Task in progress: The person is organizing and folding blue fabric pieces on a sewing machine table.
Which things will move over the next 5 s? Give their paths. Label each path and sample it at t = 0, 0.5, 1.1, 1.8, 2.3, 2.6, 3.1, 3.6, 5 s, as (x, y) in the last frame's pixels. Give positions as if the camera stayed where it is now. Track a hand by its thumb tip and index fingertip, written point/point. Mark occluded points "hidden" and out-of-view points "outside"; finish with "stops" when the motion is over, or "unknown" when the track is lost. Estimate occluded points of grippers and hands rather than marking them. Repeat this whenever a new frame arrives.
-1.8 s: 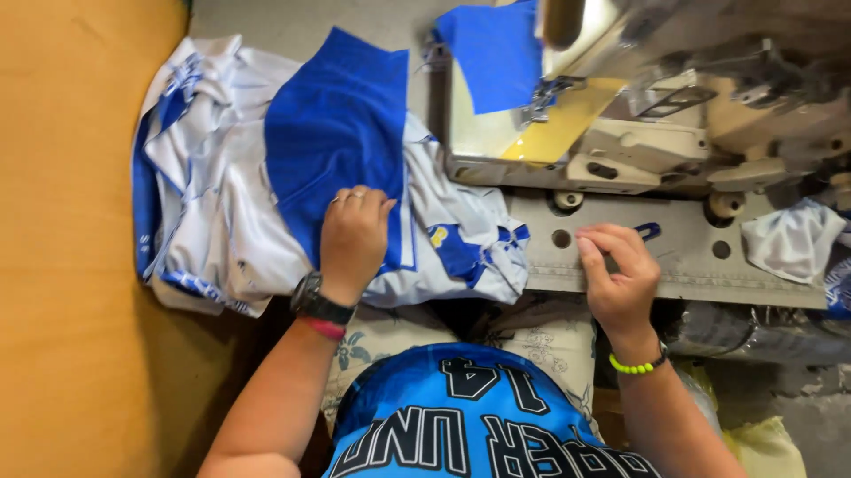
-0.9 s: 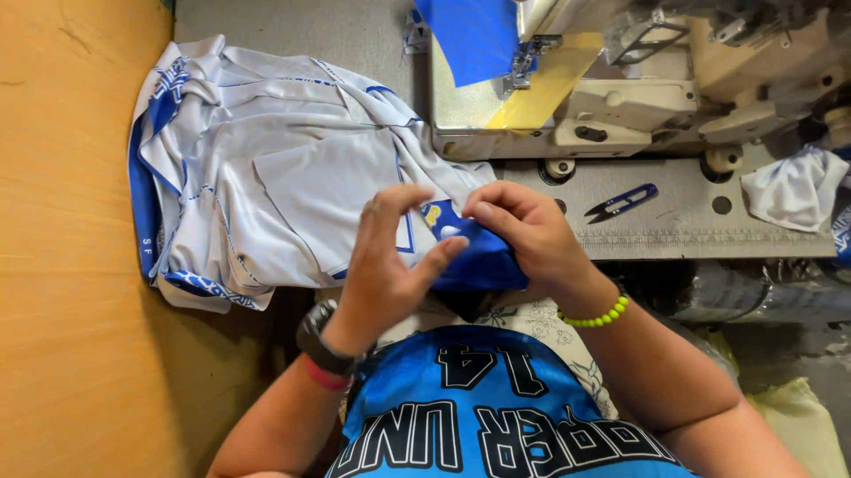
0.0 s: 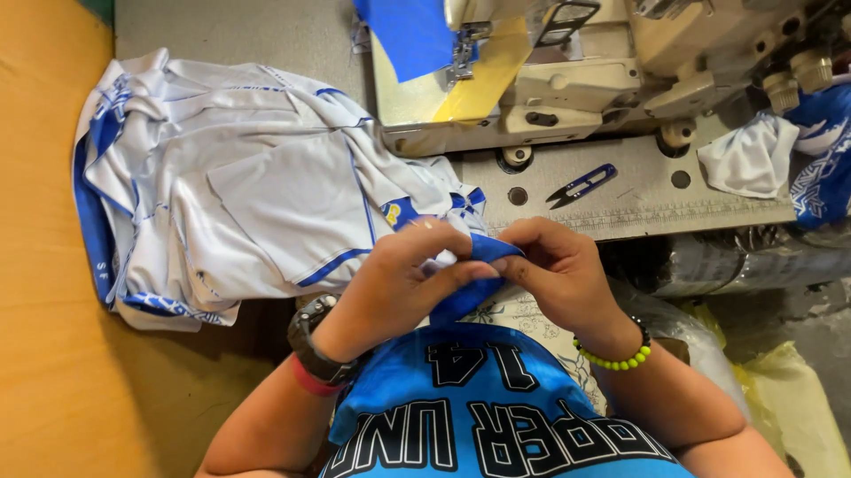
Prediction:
blue fabric piece: (476, 272) (489, 246) (462, 254) (442, 231) (432, 201) (447, 192) (447, 199) (451, 195) (344, 137)
left hand: (490, 270)/(471, 263) (472, 227)/(475, 222) (465, 240)/(481, 204) (465, 153)/(453, 144) (463, 93)/(459, 89) (457, 125)/(461, 103) (459, 107)/(459, 80) (459, 96)/(448, 72) (343, 176)/(343, 137)
right hand: (489, 264)/(486, 246) (508, 222)/(507, 216) (486, 260)/(482, 242) (456, 269)/(460, 262) (466, 136)/(471, 106) (465, 140)/(475, 106) (469, 116)/(474, 86) (469, 119)/(474, 83) (384, 207)/(373, 114)

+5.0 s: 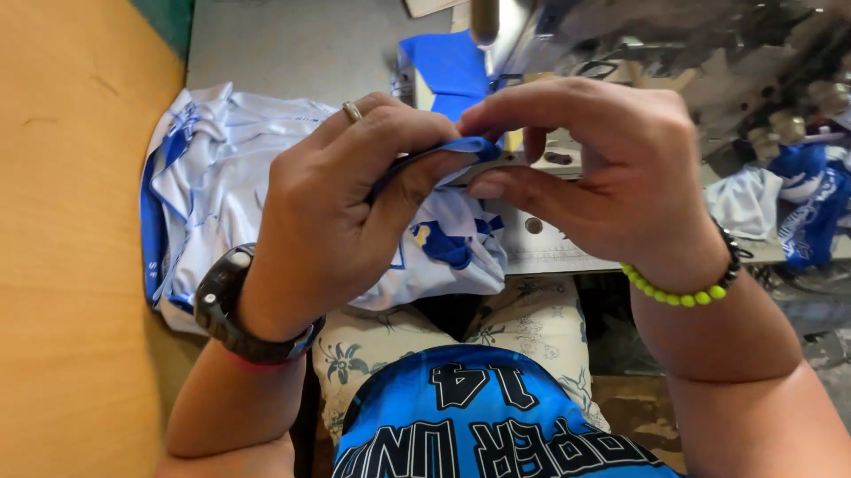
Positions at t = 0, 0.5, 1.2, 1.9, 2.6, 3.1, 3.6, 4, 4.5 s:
blue fabric piece: (452, 139) (621, 96) (476, 107) (475, 191) (482, 178) (466, 149) (467, 131) (455, 102) (478, 108)
left hand: (453, 165)/(454, 139) (605, 109)/(605, 80) (610, 150)/(605, 152) (455, 122)/(463, 116) (473, 101)/(474, 73) (459, 65)/(448, 75) unknown
right hand: (473, 193)/(469, 126) (593, 126)/(646, 76) (506, 140)/(512, 142) (500, 312)/(479, 305) (506, 270)/(489, 266) (501, 197)/(486, 192) (497, 129)/(492, 123) (501, 136)/(491, 127) (522, 170)/(514, 164)

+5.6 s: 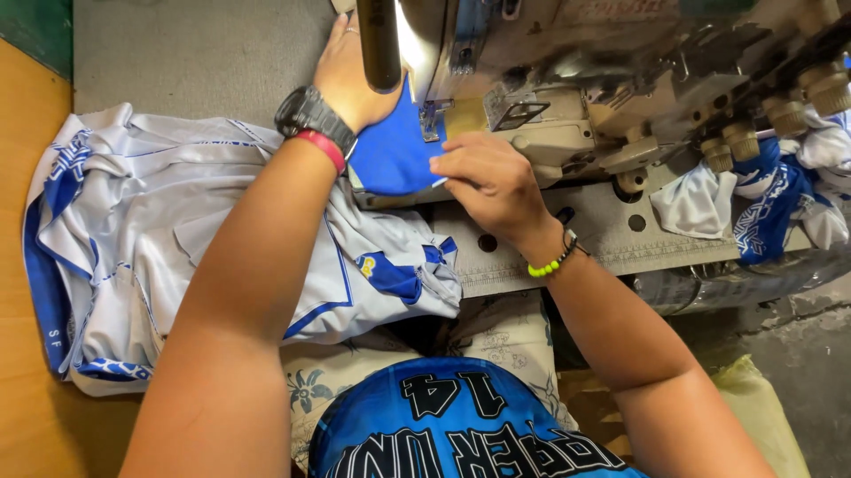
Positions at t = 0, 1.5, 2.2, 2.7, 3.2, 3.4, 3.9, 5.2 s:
blue fabric piece: (396, 149) (377, 100) stops
blue fabric piece: hidden (263, 254) (289, 229) (280, 226) (193, 163) (154, 191) (468, 411) (449, 341)
left hand: (404, 61)/(391, 22) (317, 287)/(312, 290) (249, 144)/(257, 141) (231, 124)/(230, 134) outside (310, 238)/(326, 232) (458, 383)/(447, 361) (450, 326)/(464, 311)
right hand: (440, 174)/(435, 176) (469, 247)/(470, 243) (450, 254)/(450, 253) (456, 255)/(459, 257) (455, 255)/(456, 256) (440, 287)/(440, 244) (464, 367)/(448, 349) (461, 328)/(454, 295)

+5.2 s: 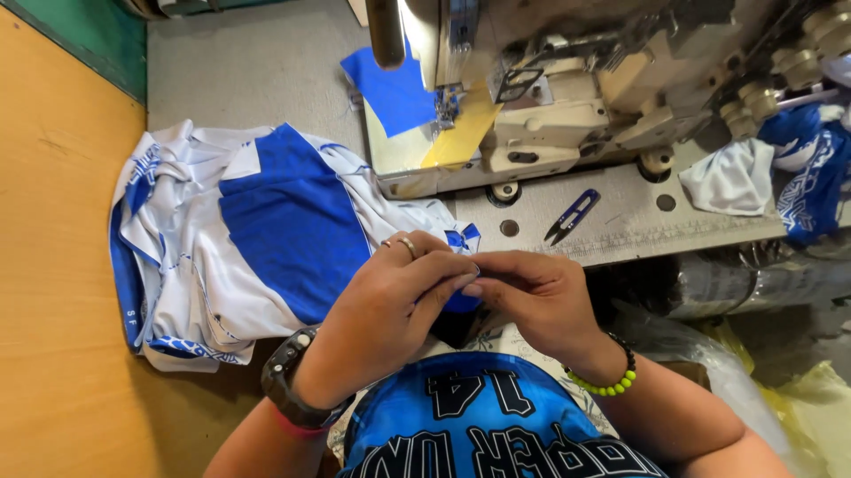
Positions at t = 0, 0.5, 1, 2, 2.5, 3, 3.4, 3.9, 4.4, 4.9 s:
blue fabric piece: (461, 299) (448, 323) (435, 269) (430, 239) (434, 226) (437, 239) (440, 237) (440, 232) (418, 206) (398, 190)
left hand: (459, 280)/(473, 267) (450, 292)/(442, 283) (454, 235)/(462, 214) (458, 136)/(446, 138) (447, 161)/(444, 146) (449, 150)/(441, 132) (447, 147)/(439, 127) (469, 182)/(452, 172) (426, 251)/(432, 241) (283, 236)/(281, 209)
right hand: (474, 290)/(467, 260) (473, 290)/(466, 271) (471, 252)/(469, 232) (458, 174)/(463, 154) (453, 170)/(459, 145) (455, 159)/(456, 133) (458, 159)/(456, 132) (460, 157)/(458, 130) (463, 202)/(462, 198) (447, 204)/(451, 204)

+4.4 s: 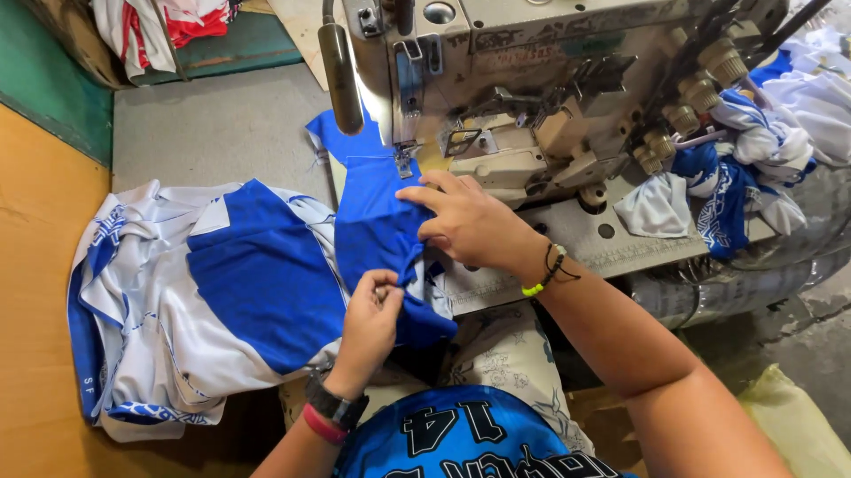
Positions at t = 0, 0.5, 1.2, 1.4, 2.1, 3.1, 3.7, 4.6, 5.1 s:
blue fabric piece: (386, 246) (366, 232) (351, 225) (337, 212) (355, 226) (500, 224) (395, 254) (405, 241) (388, 215)
left hand: (396, 288)/(401, 278) (256, 282)/(253, 256) (284, 257)/(294, 238) (280, 236)/(302, 220) (343, 245)/(358, 231) (436, 218)/(465, 226) (467, 403)/(462, 378) (385, 161)/(382, 127) (377, 129)/(363, 142)
right hand: (427, 239)/(426, 236) (412, 242)/(415, 242) (394, 250)/(377, 227) (399, 234)/(380, 206) (418, 248)/(417, 211) (453, 219)/(457, 213) (457, 375)/(447, 355) (451, 317)/(431, 318) (427, 252)/(412, 250)

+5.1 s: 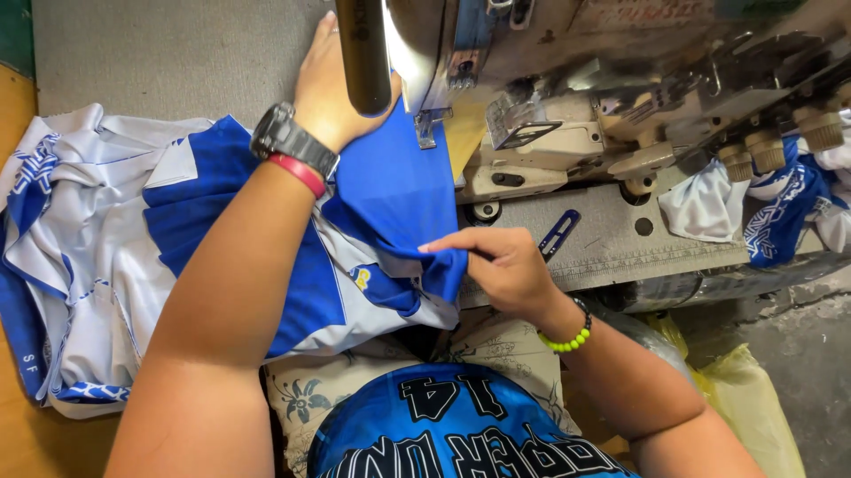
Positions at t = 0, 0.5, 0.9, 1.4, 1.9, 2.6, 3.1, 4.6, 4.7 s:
blue fabric piece: (399, 193) (387, 151) (378, 143) (379, 167) (415, 191) (393, 165) (406, 161) (330, 106) (330, 106)
blue fabric piece with white corner: (206, 212) (206, 212) (206, 212) (206, 212) (206, 212) (206, 212) (206, 212) (229, 232) (230, 233)
left hand: (391, 71)/(373, 88) (372, 28)/outside (433, 205)/(425, 187) (402, 230)/(405, 222) (395, 121)/(411, 100) (404, 63)/(398, 52) (397, 101)/(402, 89) (324, 264)/(309, 272) (323, 263)/(311, 273)
right hand: (445, 252)/(428, 248) (439, 156)/(429, 152) (446, 156)/(440, 149) (458, 221)/(442, 215) (452, 255)/(451, 257) (440, 193)/(444, 197) (447, 200)/(446, 182) (398, 297)/(401, 302) (406, 292)/(408, 299)

